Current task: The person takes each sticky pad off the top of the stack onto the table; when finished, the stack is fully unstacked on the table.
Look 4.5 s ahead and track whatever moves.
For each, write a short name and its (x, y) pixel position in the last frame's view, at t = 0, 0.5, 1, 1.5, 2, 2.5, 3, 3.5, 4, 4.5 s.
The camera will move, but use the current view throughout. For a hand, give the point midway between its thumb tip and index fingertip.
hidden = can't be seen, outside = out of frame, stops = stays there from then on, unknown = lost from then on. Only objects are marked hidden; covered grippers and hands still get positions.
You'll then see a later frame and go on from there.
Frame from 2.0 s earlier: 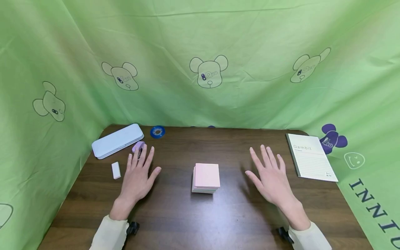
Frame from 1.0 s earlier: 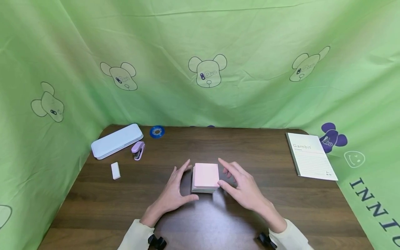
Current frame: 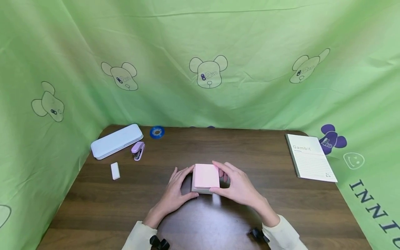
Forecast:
pink sticky pad: (207, 176) (207, 176) (212, 169) (227, 148) (228, 148) (227, 142) (226, 138) stops
right hand: (214, 178) (214, 179) (219, 173) (233, 152) (235, 148) (235, 144) (233, 138) (234, 139) (231, 148) (222, 165)

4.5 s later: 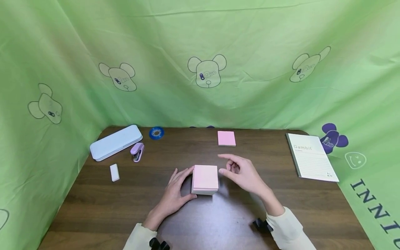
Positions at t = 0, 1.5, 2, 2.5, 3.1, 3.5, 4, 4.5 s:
pink sticky pad: (206, 176) (215, 167) (236, 153) (247, 151) (246, 143) (245, 139) stops
right hand: (221, 165) (221, 170) (242, 156) (253, 152) (251, 145) (251, 141) (253, 141) (248, 147)

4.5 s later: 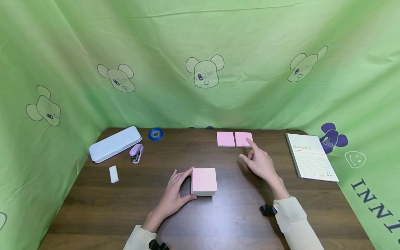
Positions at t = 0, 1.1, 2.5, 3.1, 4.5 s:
pink sticky pad: (204, 179) (204, 180) (237, 157) (264, 151) (263, 140)
right hand: (247, 147) (211, 180) (242, 160) (269, 154) (270, 143)

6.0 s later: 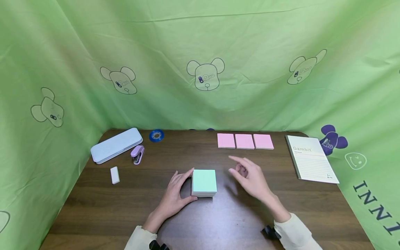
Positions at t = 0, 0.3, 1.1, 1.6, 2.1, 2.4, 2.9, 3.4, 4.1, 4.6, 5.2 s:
green sticky pad: (204, 181) (204, 181) (216, 167) (226, 160) (227, 160) (228, 158) stops
yellow sticky pad: hidden hidden (204, 181) (204, 181) (204, 181) (204, 181) (204, 181) (204, 181) (205, 181) (229, 166) (249, 159)
right hand: (233, 165) (218, 177) (223, 170) (233, 162) (235, 162) (236, 159) (234, 159) (219, 172) (211, 184) (235, 169) (255, 161)

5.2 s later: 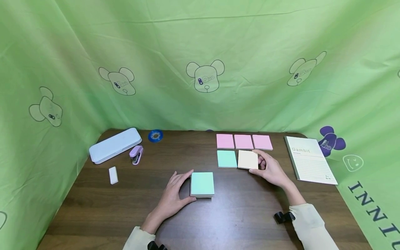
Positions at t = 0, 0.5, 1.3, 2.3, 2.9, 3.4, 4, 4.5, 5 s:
green sticky pad: (202, 183) (202, 183) (202, 183) (202, 183) (203, 183) (215, 175) (257, 162) (269, 162) (269, 161)
right hand: (254, 162) (256, 162) (255, 161) (230, 171) (209, 186) (221, 179) (264, 165) (276, 165) (276, 163)

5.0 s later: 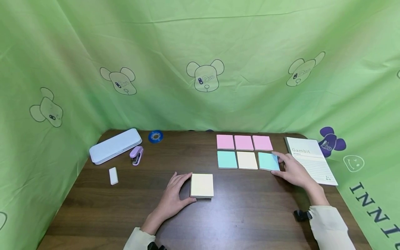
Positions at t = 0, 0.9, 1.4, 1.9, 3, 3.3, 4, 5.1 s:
yellow sticky pad: (202, 185) (202, 185) (202, 185) (202, 185) (222, 181) (229, 182) stops
right hand: (276, 163) (267, 165) (240, 174) (213, 186) (227, 184) (235, 185) (235, 185) (212, 188)

